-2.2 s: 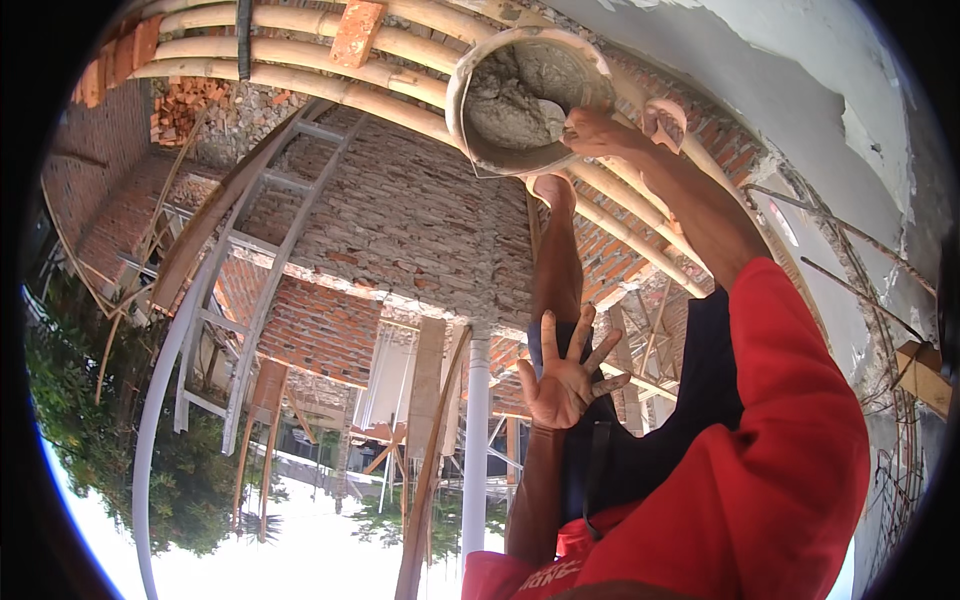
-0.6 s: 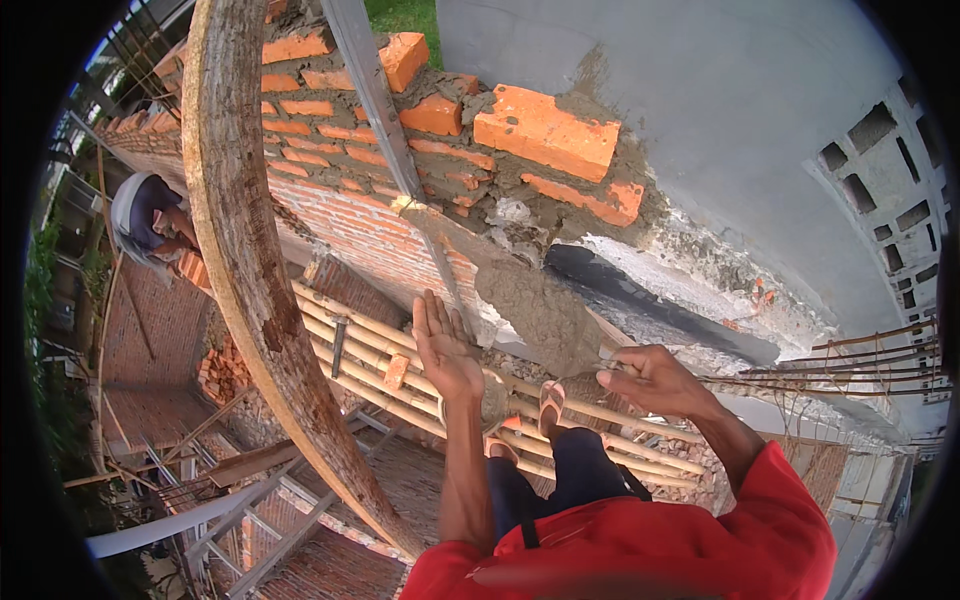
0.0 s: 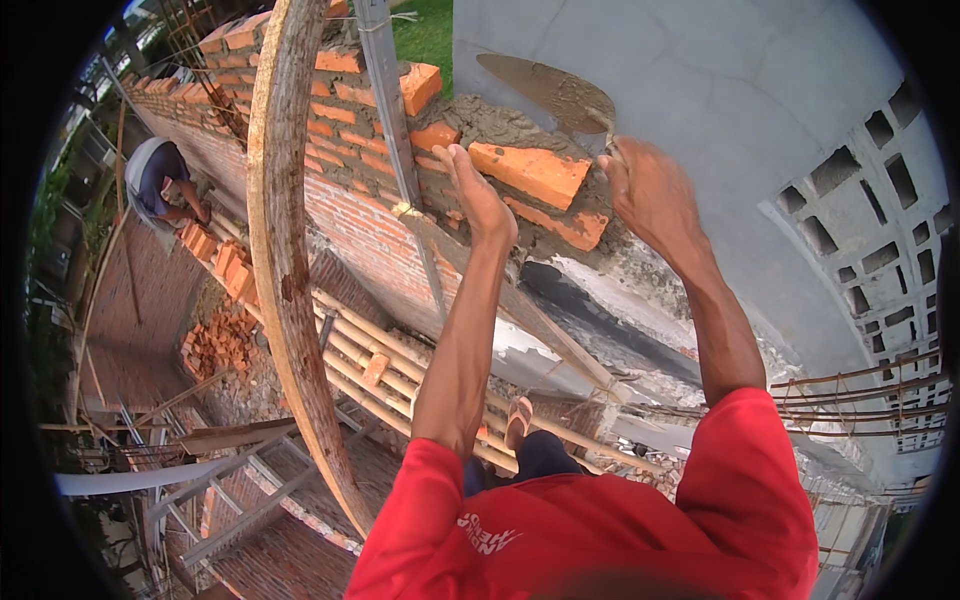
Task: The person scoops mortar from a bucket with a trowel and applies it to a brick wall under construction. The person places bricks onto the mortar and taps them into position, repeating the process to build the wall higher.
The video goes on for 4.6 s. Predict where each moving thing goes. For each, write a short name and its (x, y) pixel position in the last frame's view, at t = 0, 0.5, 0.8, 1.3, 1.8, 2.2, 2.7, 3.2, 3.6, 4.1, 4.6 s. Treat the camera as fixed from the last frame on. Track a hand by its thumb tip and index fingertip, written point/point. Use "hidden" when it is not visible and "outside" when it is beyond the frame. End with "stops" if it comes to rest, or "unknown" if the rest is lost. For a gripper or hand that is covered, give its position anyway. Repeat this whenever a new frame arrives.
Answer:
metal trowel with wooden handle: (573, 102) (560, 147) (594, 136) (551, 120) (544, 82) (501, 88) (580, 76) (589, 118) (557, 115) (562, 109) (515, 134)
left hand: (451, 149)/(444, 148) (445, 148)/(451, 145) (440, 146)/(449, 139) (412, 137)/(451, 134) (419, 152)/(435, 146) (428, 151)/(455, 137) (439, 137)/(437, 129) (401, 218)/(388, 186) (361, 385)/(359, 357) (384, 407)/(397, 384) (385, 406)/(398, 381)
right hand: (611, 163)/(624, 159) (596, 208)/(609, 197) (649, 194)/(655, 174) (631, 162)/(618, 146) (604, 95)/(603, 100) (550, 67)/(558, 74) (649, 114)/(651, 109) (642, 175)/(640, 169) (606, 166)/(607, 163) (608, 157)/(607, 155) (545, 153)/(543, 173)

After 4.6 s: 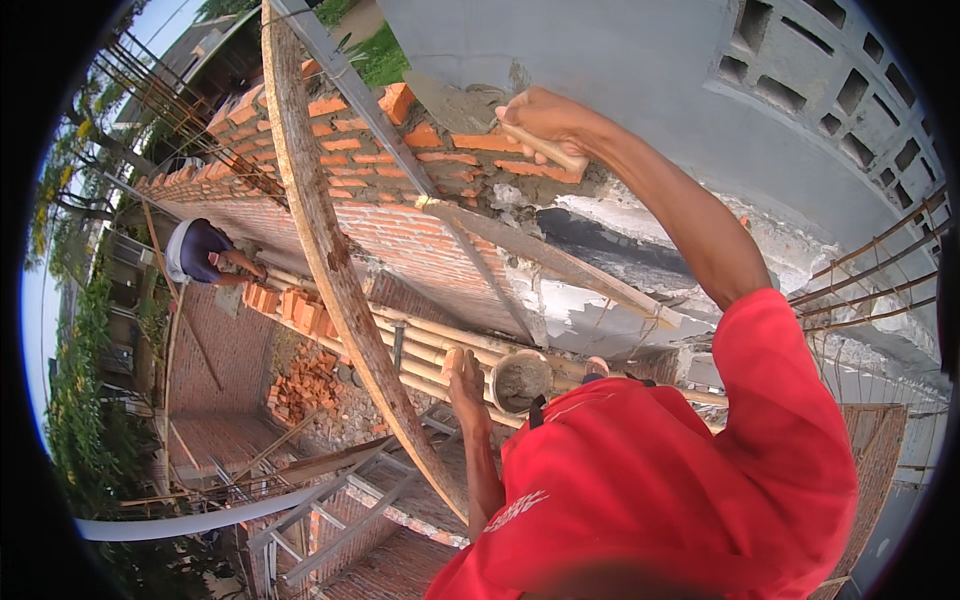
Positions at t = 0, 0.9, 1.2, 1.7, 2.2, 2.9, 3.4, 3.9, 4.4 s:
metal trowel with wooden handle: (477, 109) (538, 125) (539, 136) (529, 91) (487, 66) (539, 363) (520, 393) (534, 360) (552, 402)
left hand: (446, 370)/(457, 349) (449, 385)/(459, 367) (452, 378)/(462, 362) (446, 394)/(457, 379) (467, 356)/(481, 339) (479, 442)/(493, 426) (502, 410)/(493, 419) (512, 402)/(505, 393) (512, 401)/(506, 390)
right hand: (506, 115)/(512, 131) (574, 128)/(580, 155) (572, 127)/(598, 140) (564, 93)/(586, 97) (536, 87)/(542, 79) (555, 381)/(560, 374) (536, 398)/(535, 395) (552, 371)/(549, 369) (555, 404)/(561, 404)

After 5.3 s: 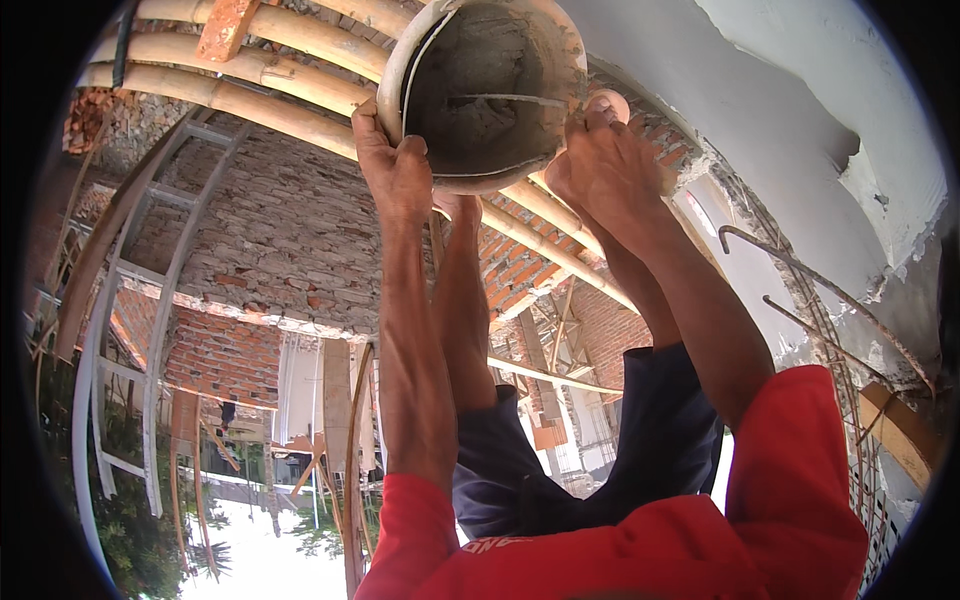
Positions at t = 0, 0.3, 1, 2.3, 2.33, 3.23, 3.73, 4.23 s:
metal trowel with wooden handle: (528, 99) (537, 83) (508, 166) (544, 131) (540, 131) (490, 152) (614, 326) hidden
mortar bucket: (482, 93) (490, 96) (506, 106) (501, 116) (502, 116) (479, 76) stops
left hand: (413, 139)/(396, 99) (426, 145)/(410, 101) (441, 153)/(441, 95) (426, 154)/(425, 101) (430, 156)/(428, 101) (335, 81)/(301, 50) (157, 548)/(55, 414) unknown
right hand: (583, 152)/(583, 137) (564, 144)/(566, 123) (543, 176)/(550, 163) (580, 170)/(591, 149) (570, 175)/(580, 154) (539, 198)/(540, 186) (640, 398)/(641, 371) unknown

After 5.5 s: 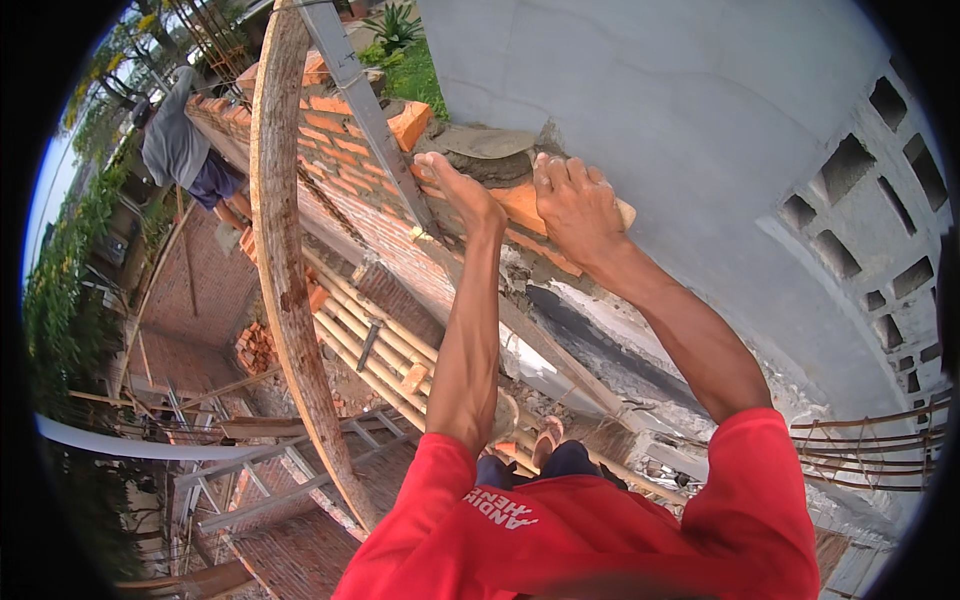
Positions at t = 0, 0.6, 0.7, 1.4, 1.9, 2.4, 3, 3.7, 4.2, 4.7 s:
metal trowel with wooden handle: (504, 144) (550, 159) (545, 154) (443, 237) (519, 249) (536, 340) (508, 434) (500, 419) (500, 419) hidden
orange clay brick: (414, 378) (414, 378) (414, 378) (414, 378) (414, 378) (414, 378) (414, 378) (416, 376) (412, 396) (474, 358)
left hand: (424, 157)/(421, 155) (438, 154)/(425, 157) (438, 153)/(426, 153) (357, 351)/(353, 320) (370, 457)/(366, 455) (378, 473)/(376, 471) (431, 402)/(416, 404) (420, 390)/(403, 378) (413, 405)/(408, 398) (467, 398)/(478, 352)
right hand: (563, 201)/(549, 161) (615, 226)/(610, 186) (605, 225)/(603, 186) (460, 296)/(473, 278) (522, 322)/(533, 316) (538, 394)/(549, 385) (514, 465)/(517, 458) (517, 456)/(522, 454) (478, 444)/(484, 435) (467, 407)/(483, 350)

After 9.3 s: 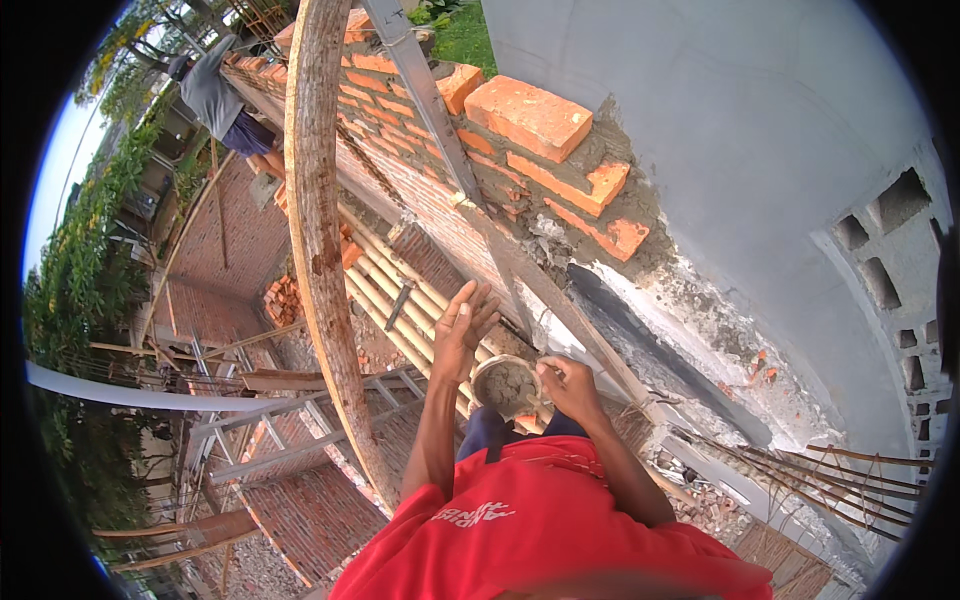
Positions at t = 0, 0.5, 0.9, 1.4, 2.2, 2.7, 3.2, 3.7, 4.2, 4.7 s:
metal trowel with wooden handle: hidden (532, 397) (529, 398) (514, 390) (513, 79) (552, 166) (507, 194) (616, 230) (657, 138) (644, 232)
left hand: (465, 308)/(472, 284) (442, 453)/(459, 444) (437, 456)/(452, 446) (437, 445)/(451, 438) (460, 342)/(465, 329) (441, 374)/(441, 358) (459, 372)/(463, 355) (482, 379)/(488, 362) (514, 113)/(509, 92) (534, 109)/(525, 90)
right hand: (541, 372)/(541, 365) (524, 413)/(532, 411) (527, 415)/(541, 409) (517, 412)/(517, 430) (558, 130)/(561, 90) (556, 254)/(561, 226) (518, 241)/(535, 238) (627, 295)/(641, 288) (671, 224)/(688, 212) (699, 262)/(716, 287)

